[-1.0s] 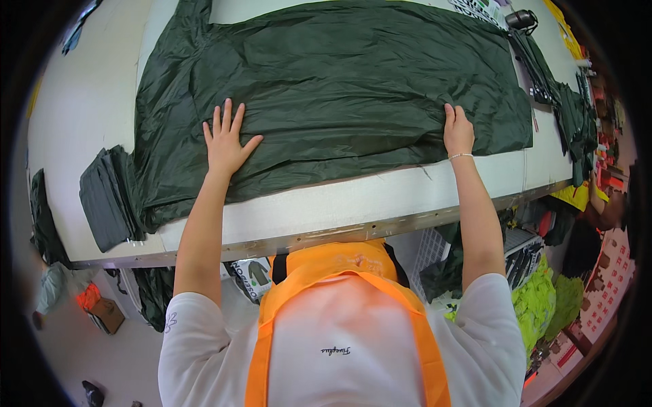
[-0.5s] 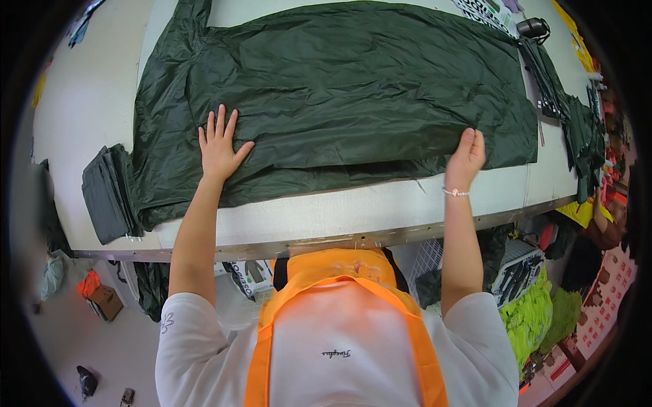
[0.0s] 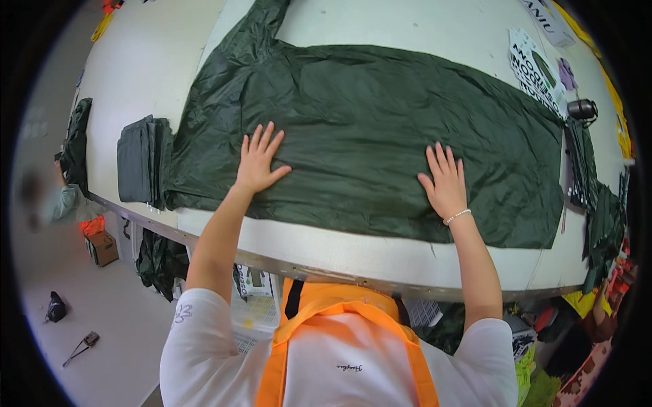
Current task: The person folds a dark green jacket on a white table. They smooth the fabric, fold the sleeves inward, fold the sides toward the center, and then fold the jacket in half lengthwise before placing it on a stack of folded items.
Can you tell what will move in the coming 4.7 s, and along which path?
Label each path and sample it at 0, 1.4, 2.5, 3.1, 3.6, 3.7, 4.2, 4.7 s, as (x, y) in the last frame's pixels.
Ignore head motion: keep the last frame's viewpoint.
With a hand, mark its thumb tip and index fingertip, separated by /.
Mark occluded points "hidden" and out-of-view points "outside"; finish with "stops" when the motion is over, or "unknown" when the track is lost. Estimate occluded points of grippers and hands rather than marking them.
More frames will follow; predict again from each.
dark green jacket: (357, 140) (373, 187) (313, 200) (243, 188) (163, 200) (163, 205) (295, 222) (351, 203)
left hand: (288, 167)/(281, 132) (218, 207)/(209, 189) (229, 237)/(214, 221) (229, 240)/(222, 222) (195, 161)/(178, 143) (193, 157)/(181, 141) (175, 156)/(179, 148) (248, 182)/(222, 158)
right hand: (422, 175)/(429, 151) (491, 248)/(494, 216) (524, 165)/(536, 157) (259, 35)/(279, 32) unknown

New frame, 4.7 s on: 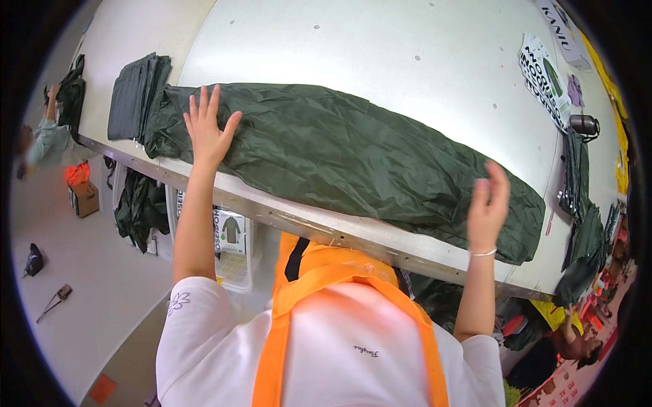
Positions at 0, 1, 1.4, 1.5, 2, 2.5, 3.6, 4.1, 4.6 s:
dark green jacket: (341, 153) (381, 163) (368, 159) (358, 157) (307, 148) (383, 160) (273, 109) (257, 112) (276, 113)
left hand: (240, 116)/(219, 89) (255, 111)/(239, 87) unknown
right hand: (474, 182)/(481, 171) (480, 208)/(471, 212) (441, 183)/(454, 163) (421, 180)/(434, 156) (428, 183)/(439, 162) (430, 177)/(440, 159) (145, 97)/(168, 66) (355, 77)/(353, 71) (369, 99)/(389, 100)

